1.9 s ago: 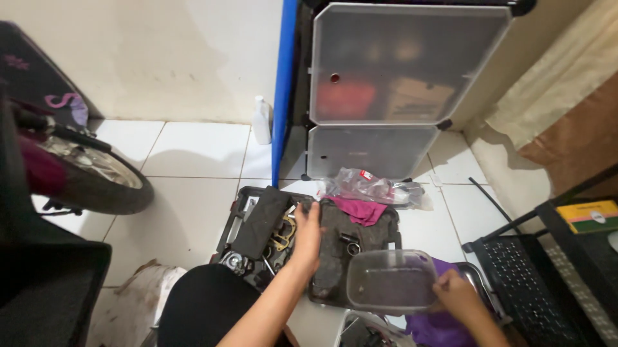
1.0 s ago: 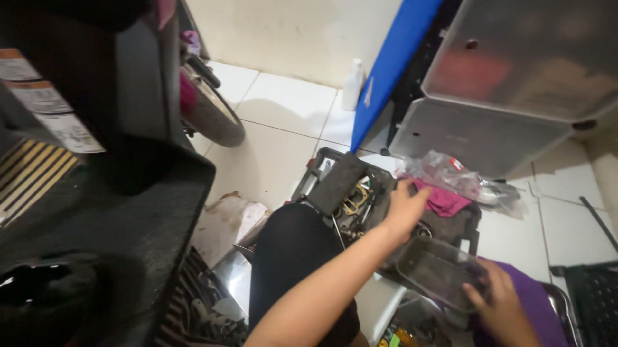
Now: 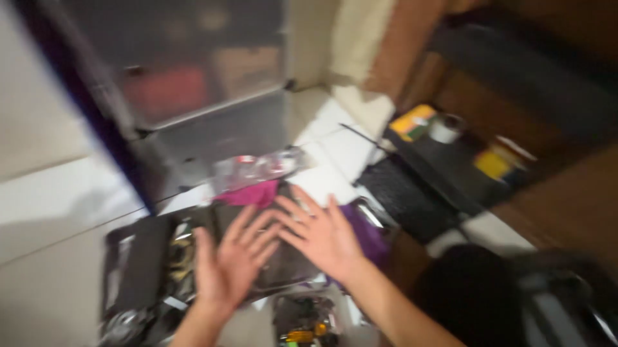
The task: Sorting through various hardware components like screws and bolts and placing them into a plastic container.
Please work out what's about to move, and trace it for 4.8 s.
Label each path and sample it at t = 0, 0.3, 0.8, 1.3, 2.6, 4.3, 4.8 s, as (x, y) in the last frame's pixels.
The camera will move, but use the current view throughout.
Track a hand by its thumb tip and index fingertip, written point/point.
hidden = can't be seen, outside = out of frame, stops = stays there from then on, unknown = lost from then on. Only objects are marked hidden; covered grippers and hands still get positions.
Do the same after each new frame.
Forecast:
left hand: (192, 229)/(252, 207) (202, 224)/(255, 210) (240, 229)/(252, 215) (533, 300)/outside (177, 239)/(225, 219) unknown
right hand: (332, 194)/(292, 188) (373, 184)/(342, 175) (592, 223)/(572, 203) outside (439, 286)/(441, 253) unknown

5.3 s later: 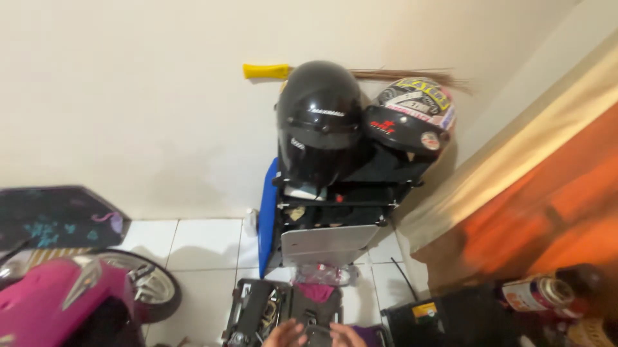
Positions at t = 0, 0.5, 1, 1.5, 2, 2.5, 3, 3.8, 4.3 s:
long beige sock: hidden hidden hidden hidden hidden hidden (328, 173) (346, 199) (322, 201)
right hand: (334, 337)/(332, 323) (334, 318)/(329, 303) (333, 268)/(328, 263) (311, 202)/(311, 185) (349, 190)/(352, 184) (321, 161)/(328, 152) (336, 178)/(335, 171) (369, 198)/(367, 193) (320, 196)/(322, 189)

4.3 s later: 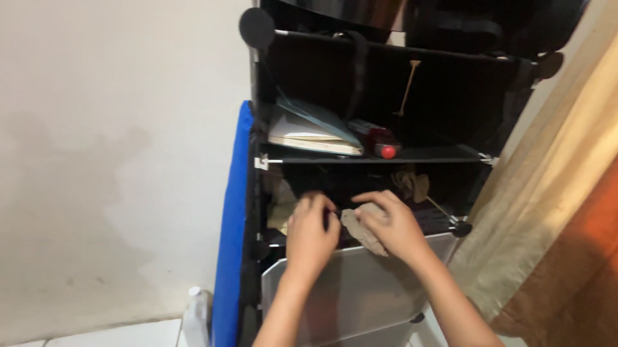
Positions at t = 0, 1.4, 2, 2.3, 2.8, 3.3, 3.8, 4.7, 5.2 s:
long beige sock: (365, 227) (355, 207) (343, 196) (353, 213) (461, 324) outside outside outside (422, 318)
short beige sock: hidden hidden hidden (411, 205) (453, 268) (465, 311) (394, 293) outside (378, 313)
black sock: hidden hidden hidden (391, 223) (478, 270) (507, 316) (545, 338) (502, 336) (385, 264)
left hand: (336, 218)/(331, 210) (309, 198)/(302, 207) (305, 200)/(285, 200) (315, 195)/(300, 184) (437, 290)/(416, 254) (446, 331)/(444, 293) (392, 317)/(377, 271) outside/(409, 309) (363, 339)/(359, 308)
right hand: (359, 214)/(358, 204) (300, 178)/(304, 168) (352, 156)/(358, 153) (419, 202)/(406, 194) (470, 251)/(460, 252) (508, 316)/(500, 323) (576, 301)/(550, 316) (504, 271)/(479, 273) (411, 293)/(397, 252)

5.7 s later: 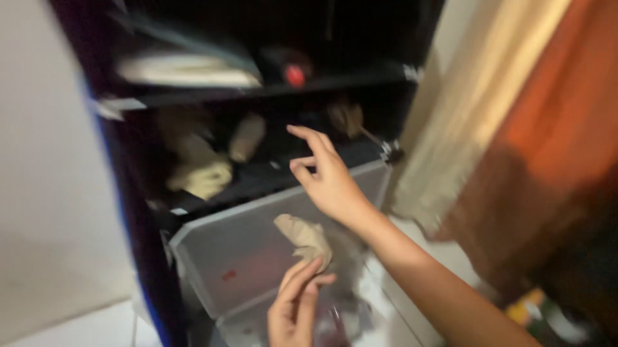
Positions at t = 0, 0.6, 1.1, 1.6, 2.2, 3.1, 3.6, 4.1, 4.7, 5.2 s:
short beige sock: (305, 241) outside outside outside outside outside outside outside outside outside
left hand: (307, 286)/(315, 264) outside outside outside outside outside outside outside outside outside
right hand: (293, 168)/(293, 134) outside/(425, 336) outside outside outside outside outside outside outside outside

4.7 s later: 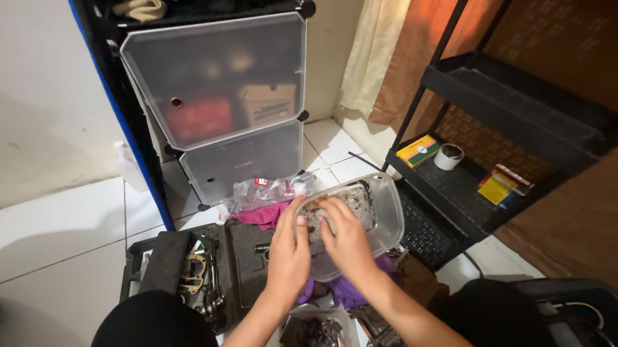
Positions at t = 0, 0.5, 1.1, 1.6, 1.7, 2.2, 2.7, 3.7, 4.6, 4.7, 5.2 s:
clear plastic container: (350, 225) (347, 220) (351, 235) (348, 231) (341, 230) (349, 234) (334, 219) (347, 223) (329, 236) (325, 238) (319, 223)
short beige sock: (320, 210) (358, 202) (318, 235) (322, 245) (339, 229) (325, 219) (334, 220) (325, 215) (342, 221) (342, 220) (344, 225)
left hand: (300, 216)/(301, 198) (298, 208)/(300, 191) (303, 208)/(307, 198) (299, 204)/(301, 196) (297, 203)/(298, 193) (306, 208)/(306, 196) (290, 200)/(291, 190) (302, 210)/(301, 194) (300, 216)/(296, 203) (301, 217)/(296, 203) (295, 212)/(291, 194)
right hand: (321, 218)/(319, 202) (355, 207)/(354, 188) (316, 240)/(311, 222) (324, 244)/(316, 229) (334, 229)/(323, 215) (327, 224)/(322, 211) (338, 224)/(333, 214) (332, 218)/(327, 206) (341, 224)/(335, 208) (342, 223)/(338, 209) (343, 224)/(344, 219)

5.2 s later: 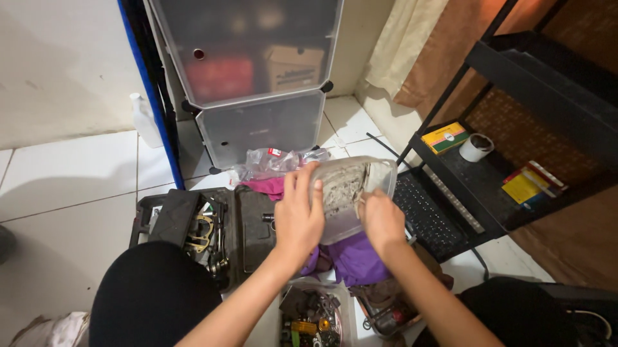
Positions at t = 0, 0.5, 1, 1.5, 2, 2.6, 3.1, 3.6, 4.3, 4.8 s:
clear plastic container: (348, 198) (354, 194) (352, 193) (365, 193) (368, 195) (361, 191) (351, 187) (369, 207) (379, 213) (373, 213)
short beige sock: (362, 204) (352, 208) (334, 218) (341, 210) (371, 200) (363, 194) (371, 182) (338, 203) (346, 196) (337, 227)
left hand: (318, 183)/(316, 164) (315, 183)/(313, 164) (313, 183)/(312, 164) (317, 179)/(318, 163) (319, 176)/(319, 160) (314, 174)/(312, 160) (308, 174)/(307, 161) (323, 180)/(322, 172) (334, 184)/(335, 171) (325, 179)/(326, 171)
right hand: (362, 203)/(363, 198) (351, 209)/(353, 205) (329, 219)/(331, 215) (347, 210)/(335, 211) (369, 190)/(362, 186) (359, 203)/(362, 184) (368, 183)/(367, 174) (341, 209)/(338, 200) (348, 201)/(345, 190) (334, 226)/(333, 222)

